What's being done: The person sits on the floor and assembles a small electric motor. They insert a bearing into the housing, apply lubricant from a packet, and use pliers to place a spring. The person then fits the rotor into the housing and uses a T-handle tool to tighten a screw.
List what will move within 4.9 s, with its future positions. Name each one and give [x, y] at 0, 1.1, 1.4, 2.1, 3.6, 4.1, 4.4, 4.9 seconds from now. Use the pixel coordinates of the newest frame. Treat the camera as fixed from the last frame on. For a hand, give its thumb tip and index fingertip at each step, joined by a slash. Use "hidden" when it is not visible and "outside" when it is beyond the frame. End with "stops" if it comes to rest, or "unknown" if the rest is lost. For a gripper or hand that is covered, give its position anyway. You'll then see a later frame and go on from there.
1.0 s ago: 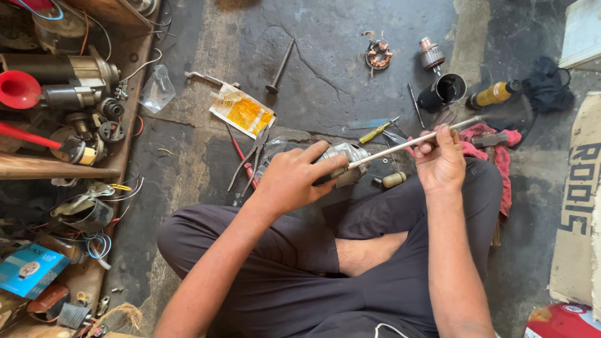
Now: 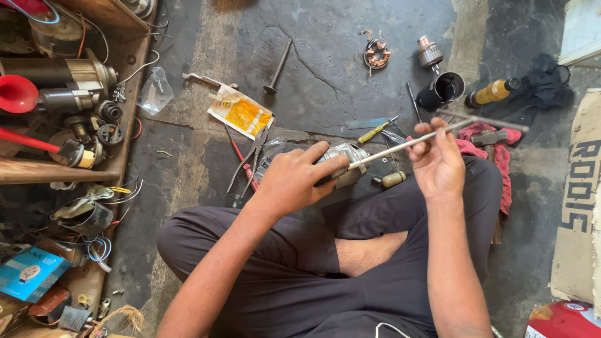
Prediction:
T-handle socket wrench: [418, 141] [411, 147] [515, 172] [444, 97] hidden [387, 100] [440, 133] [493, 150]
silver starter motor housing: [342, 164] [339, 166] [343, 170] [343, 170] [336, 171] [345, 173] [350, 171] [354, 173]
yellow lubricant packet: [241, 112] [241, 112] [241, 112] [241, 112] [281, 17] [266, 109] stops
left hand: [332, 185]/[345, 159] [332, 186]/[344, 161] [333, 188]/[347, 162] [324, 199]/[342, 191] [329, 202]/[338, 194] [330, 206]/[346, 194] [336, 197]/[346, 178] [339, 199]/[353, 181]
right hand: [443, 132]/[436, 127] [446, 139]/[459, 118] [557, 163]/[581, 155] [453, 137]/[451, 131] [283, 16]/[283, 18] [420, 155]/[435, 132] [460, 159]/[464, 141] [496, 169]/[506, 152]

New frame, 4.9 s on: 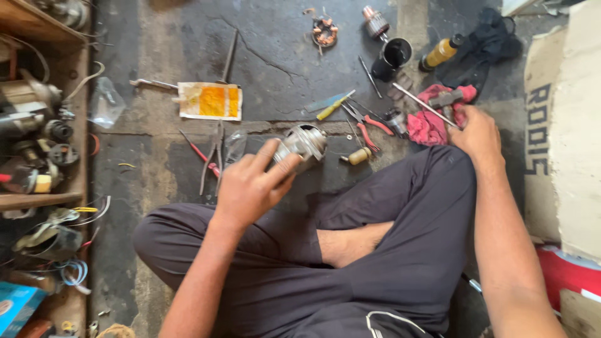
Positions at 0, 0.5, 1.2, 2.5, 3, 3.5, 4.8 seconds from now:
T-handle socket wrench: [427, 107] [484, 83] stops
silver starter motor housing: [299, 148] [305, 146] [308, 151] [314, 146] [326, 130] [314, 142] [325, 157]
pink rag: [435, 119] [452, 98] [554, 111] [471, 138] stops
small clear plastic bag: [235, 147] [235, 147] [235, 147] [235, 147] [235, 147] [235, 147] [172, 115]
left hand: [290, 177]/[297, 157] [299, 178]/[307, 157] [307, 174]/[314, 146] [332, 132]/[325, 120] [310, 111]/[307, 139] [224, 116]/[229, 128] [189, 109]/[176, 107]
right hand: [448, 129]/[455, 111] [459, 104]/[461, 103] outside/[598, 136] [398, 170]/[404, 163] [322, 174]/[359, 121] [308, 162]/[322, 132] [365, 138]/[375, 119]

